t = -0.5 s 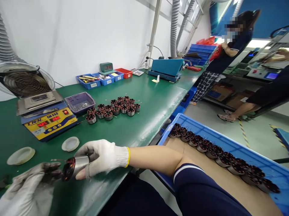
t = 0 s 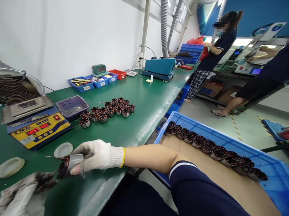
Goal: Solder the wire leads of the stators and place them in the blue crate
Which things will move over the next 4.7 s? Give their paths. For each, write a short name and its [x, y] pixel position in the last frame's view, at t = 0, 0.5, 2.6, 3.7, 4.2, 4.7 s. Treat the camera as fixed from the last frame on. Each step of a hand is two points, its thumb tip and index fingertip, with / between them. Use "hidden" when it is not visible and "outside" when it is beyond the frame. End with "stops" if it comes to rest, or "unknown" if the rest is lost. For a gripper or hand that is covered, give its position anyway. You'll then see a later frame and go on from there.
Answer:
copper-wound metal stator: [71, 166] [78, 149] [51, 124] [12, 102] [113, 121] [197, 137]
right hand: [67, 180]/[65, 163] [77, 148]/[76, 143] [38, 127]/[57, 122] outside/[20, 99] unknown

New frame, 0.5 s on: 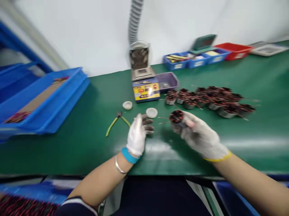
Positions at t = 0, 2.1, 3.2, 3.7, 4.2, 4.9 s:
copper-wound metal stator: [177, 120] [155, 89] [139, 66] [217, 112] hidden hidden
left hand: [137, 113]/[147, 116] [178, 163]/[175, 150] [179, 162]/[179, 154] [176, 162]/[174, 151] [176, 163]/[175, 151] [178, 163]/[177, 152]
right hand: [181, 119]/[174, 113] [149, 88]/[157, 89] [135, 63]/[142, 64] unknown

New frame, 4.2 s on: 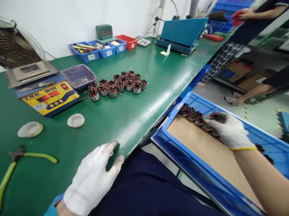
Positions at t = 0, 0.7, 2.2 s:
copper-wound metal stator: [137, 88] [137, 88] [112, 138]
left hand: [118, 155]/[116, 144] [118, 154]/[117, 143] [78, 137]/[101, 149]
right hand: [201, 118]/[206, 115] [172, 113]/[180, 100] [88, 132]/[91, 123]

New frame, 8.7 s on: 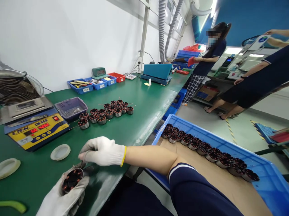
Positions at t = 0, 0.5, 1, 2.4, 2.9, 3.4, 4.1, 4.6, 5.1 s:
copper-wound metal stator: [73, 181] [69, 174] [71, 176] outside [58, 207] [60, 189] [61, 174] [76, 151] [69, 147]
right hand: [76, 159]/[80, 157] [80, 155]/[81, 144] [68, 181]/[68, 167] outside/[34, 206] [37, 205]/[37, 190] [60, 162]/[64, 163] [67, 180]/[63, 164] [71, 158]/[72, 148] [65, 156]/[70, 146]

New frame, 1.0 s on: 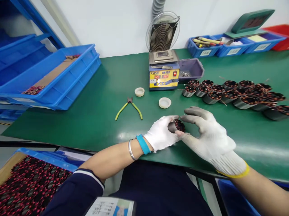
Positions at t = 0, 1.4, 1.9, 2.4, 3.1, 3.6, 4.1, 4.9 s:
copper-wound metal stator: [176, 127] [183, 155] [191, 146] [198, 136] [174, 120] [184, 110] [176, 103] [183, 86]
right hand: [177, 128]/[180, 119] [182, 135]/[174, 128] [194, 135]/[180, 121] [240, 120]/[230, 121] [172, 126]/[174, 113] [177, 113]/[182, 106] [170, 108]/[174, 102] [178, 89]/[179, 77]

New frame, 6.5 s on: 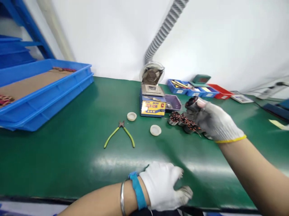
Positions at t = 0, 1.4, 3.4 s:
left hand: [191, 193]/[180, 177] [176, 178]/[170, 167] [169, 146]/[173, 159]
right hand: [194, 100]/[193, 103] [244, 185]/[252, 167] [190, 168]/[184, 163]

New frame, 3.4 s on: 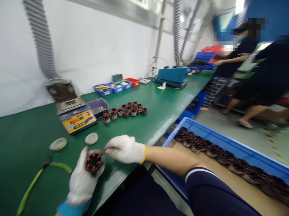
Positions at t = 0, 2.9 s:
right hand: [109, 148]/[108, 147] [101, 143]/[102, 145]

